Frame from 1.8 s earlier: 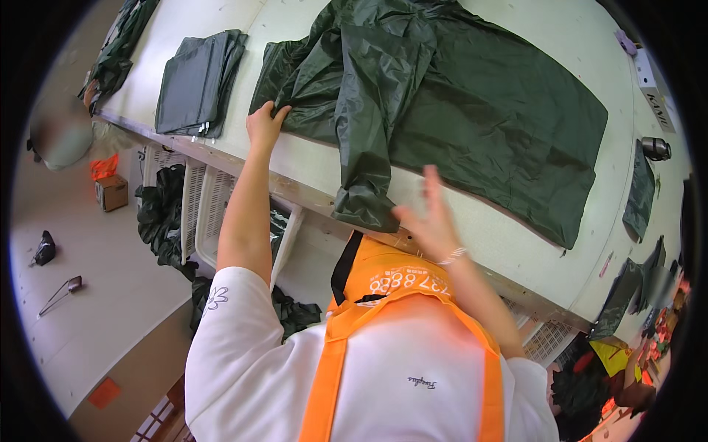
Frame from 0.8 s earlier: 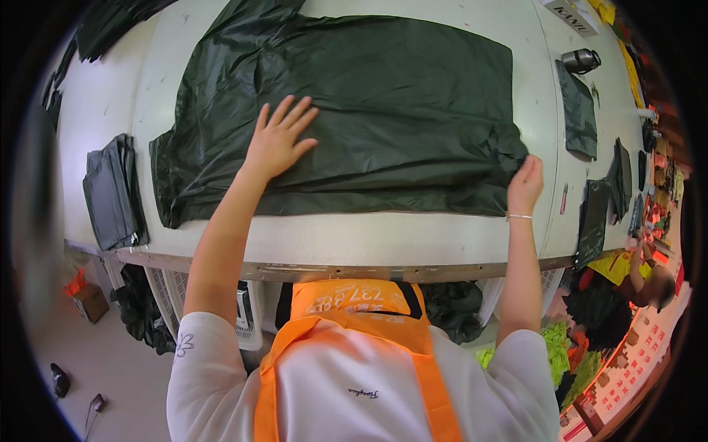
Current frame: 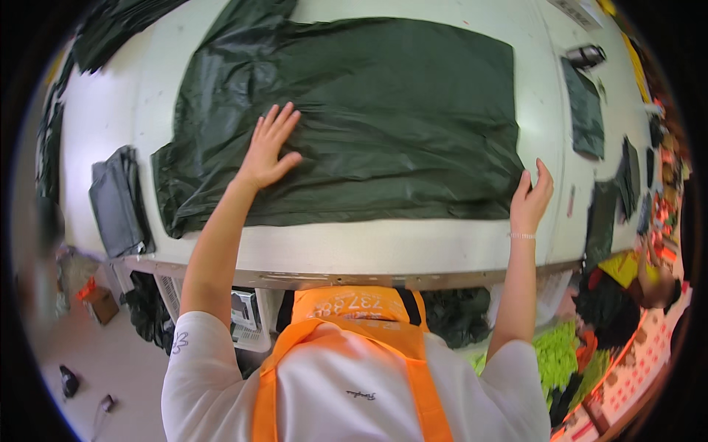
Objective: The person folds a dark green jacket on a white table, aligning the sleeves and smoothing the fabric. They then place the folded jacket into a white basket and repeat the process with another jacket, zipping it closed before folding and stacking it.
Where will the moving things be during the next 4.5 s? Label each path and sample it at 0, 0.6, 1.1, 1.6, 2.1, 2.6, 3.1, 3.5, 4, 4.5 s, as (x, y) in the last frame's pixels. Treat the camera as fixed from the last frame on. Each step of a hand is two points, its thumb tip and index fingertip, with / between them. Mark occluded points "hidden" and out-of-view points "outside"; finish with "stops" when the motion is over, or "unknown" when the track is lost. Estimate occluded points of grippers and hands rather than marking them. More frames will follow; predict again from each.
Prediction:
dark green rain jacket: (348, 127) (336, 128) (321, 138) (333, 192) (306, 204) (247, 210) (318, 222) (346, 194) (356, 185) (349, 180)
left hand: (302, 156)/(300, 115) (224, 53)/(197, 41) (171, 86)/(162, 87) (235, 249)/(224, 232) (246, 258)/(236, 229) (224, 251)/(208, 246) (190, 182)/(187, 160) (256, 190)/(225, 159) (270, 182)/(251, 149) (419, 204)/(424, 164)
right hand: (524, 171)/(533, 160) (459, 42)/(436, 17) (512, 81)/(493, 54) (460, 222)/(458, 206) (202, 48)/(211, 39) (665, 121)/(644, 84) (641, 370)/(639, 348) (531, 150)/(527, 168) (468, 188)/(468, 165) (485, 192)/(523, 189)

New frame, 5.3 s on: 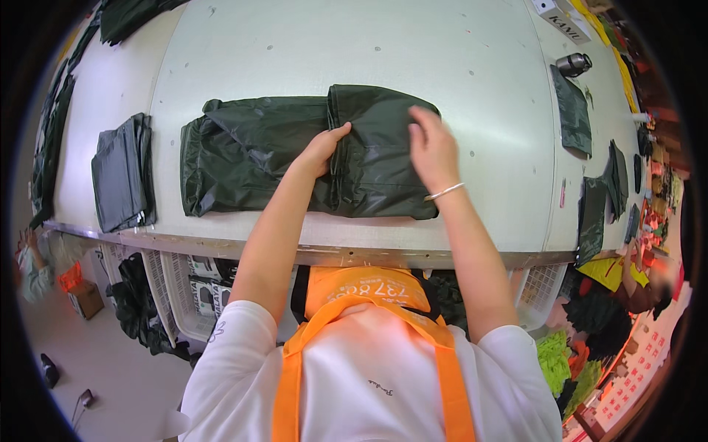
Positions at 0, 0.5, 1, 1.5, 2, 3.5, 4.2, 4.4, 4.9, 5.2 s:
dark green rain jacket: (304, 149) (301, 151) (266, 160) stops
folded dark green rain pants: hidden hidden outside outside outside (131, 60) (120, 65) (120, 70) (332, 139) (354, 151)
stack of folded dark green pants: (133, 17) (133, 17) (133, 17) (133, 17) (147, 11) (112, 74) (127, 91) stops
stack of folded dark green pants: hidden (132, 16) (132, 16) (132, 16) (125, 35) (135, 22) (148, 13) stops
left hand: (347, 125)/(357, 138) (348, 123)/(352, 139) (159, 77)/(171, 79) (130, 25)/(149, 26) (147, 14)/(150, 16) (115, 73)/(130, 69) (95, 85)/(101, 89) (96, 92)/(99, 92) (263, 195)/(257, 155) (306, 187)/(297, 170)
right hand: (408, 127)/(413, 106) (394, 147)/(400, 113) (319, 45)/(321, 28) outside outside (170, 77)/(146, 80) (148, 52)/(171, 41) (159, 48)/(166, 50) (433, 115)/(437, 116) (419, 136)/(440, 119)

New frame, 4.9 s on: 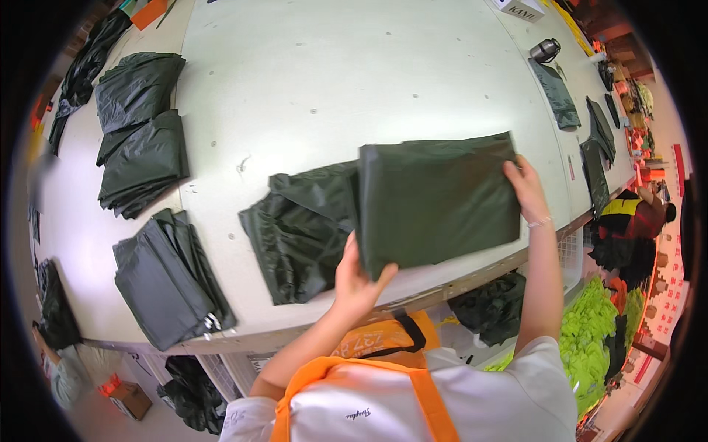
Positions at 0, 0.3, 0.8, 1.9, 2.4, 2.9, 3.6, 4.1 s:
dark green rain jacket: (315, 230) (315, 230) (334, 230) (416, 192) (446, 215) (453, 239) (436, 240) (412, 214)
left hand: (393, 269)/(372, 233) (402, 246)/(387, 233) (320, 203)/(290, 198) (449, 252)/(452, 249) (471, 245)/(465, 229) (473, 242)/(465, 210) (459, 292)/(427, 284) (421, 268)/(395, 262)
right hand: (504, 162)/(497, 158) (474, 173)/(484, 153) (451, 209)/(444, 182) (471, 179)/(459, 162) (483, 212)/(481, 191) (488, 208)/(486, 178) (476, 251)/(488, 208) (451, 237)/(467, 199)

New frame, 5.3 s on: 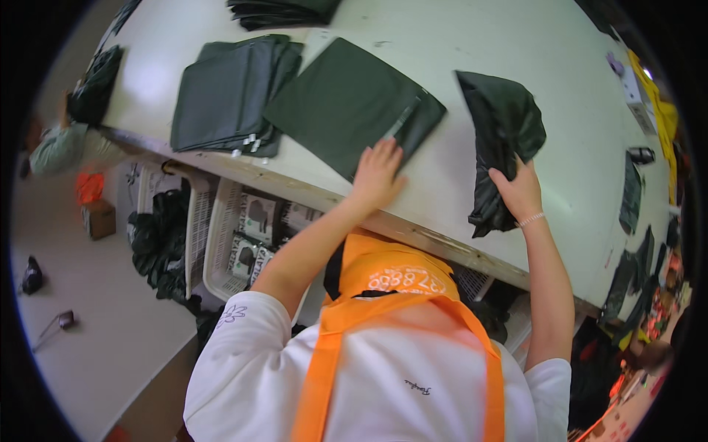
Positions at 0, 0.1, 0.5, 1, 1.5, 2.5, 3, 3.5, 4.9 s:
dark green rain jacket: (503, 144) (531, 175) (522, 246) (468, 202) (482, 183) (484, 211) (497, 220) (464, 180) (480, 171)
green zip pouch with printed front: (354, 108) (402, 128) (439, 142) (455, 141) (482, 121) (536, 150) (535, 163) (491, 130) (505, 140)
left hand: (396, 171)/(395, 147) (428, 193)/(432, 172) (440, 174)/(437, 170) (419, 162)/(417, 157) (424, 158)/(416, 163) (477, 197)/(505, 171) (452, 199)/(486, 174) (444, 187)/(444, 180) (453, 176)/(463, 178)
right hand: (493, 172)/(503, 145) (521, 199)/(528, 184) (510, 280)/(525, 253) (460, 244)/(459, 209) (481, 213)/(486, 181) (502, 184)/(513, 174) (525, 160)/(541, 156) (492, 163)/(496, 155) (478, 220)/(476, 213)

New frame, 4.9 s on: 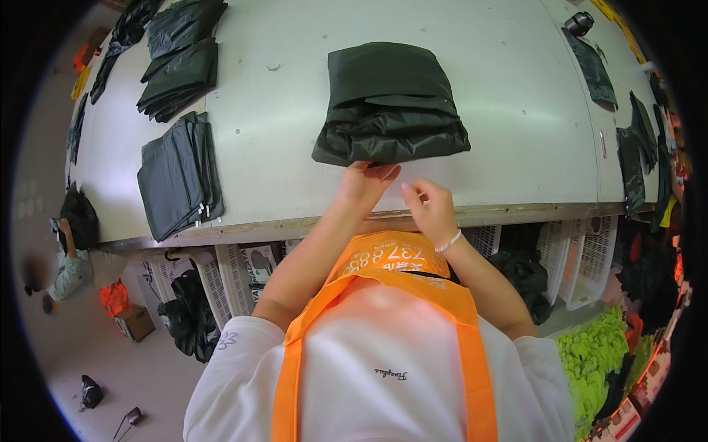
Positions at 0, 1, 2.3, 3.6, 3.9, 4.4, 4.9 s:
dark green rain jacket: (393, 133) (423, 125) hidden hidden hidden hidden hidden
green zip pouch with printed front: (389, 91) (398, 97) (398, 94) (417, 145) (396, 169) (395, 153) (386, 156)
left hand: (368, 153)/(381, 148) (407, 172)/(447, 154) (416, 135)/(451, 126) (456, 169)/(470, 149) (445, 186)/(454, 161) (443, 143)/(435, 119) (424, 130)/(432, 108)
right hand: (399, 182)/(398, 175) (409, 165)/(399, 164) (441, 159)/(451, 152) (446, 214)/(450, 215) (467, 158)/(467, 160) (468, 180)/(470, 178) (449, 151)/(454, 136)

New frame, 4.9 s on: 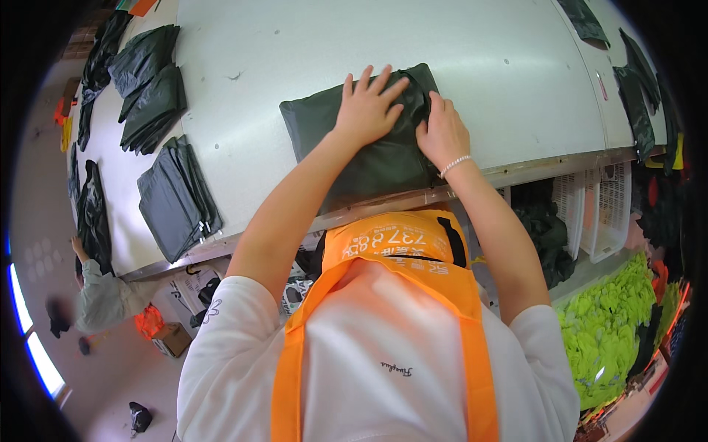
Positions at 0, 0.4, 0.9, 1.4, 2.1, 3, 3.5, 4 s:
green zip pouch with printed front: (363, 138) (366, 140) (375, 144) (376, 140) (393, 136) hidden hidden hidden
left hand: (397, 103)/(401, 78) (405, 119)/(399, 87) (391, 78)/(390, 80) (391, 72)/(385, 78) (365, 200)/(336, 193) (327, 311)/(320, 307) (494, 183)/(492, 158) (534, 173)/(515, 137)
right hand: (430, 119)/(433, 102) (407, 106)/(411, 106) (401, 72)/(400, 76) (440, 196)/(440, 191) (455, 123)/(465, 122) (408, 273)/(410, 263) (515, 255)/(514, 254) (541, 226)/(545, 216)

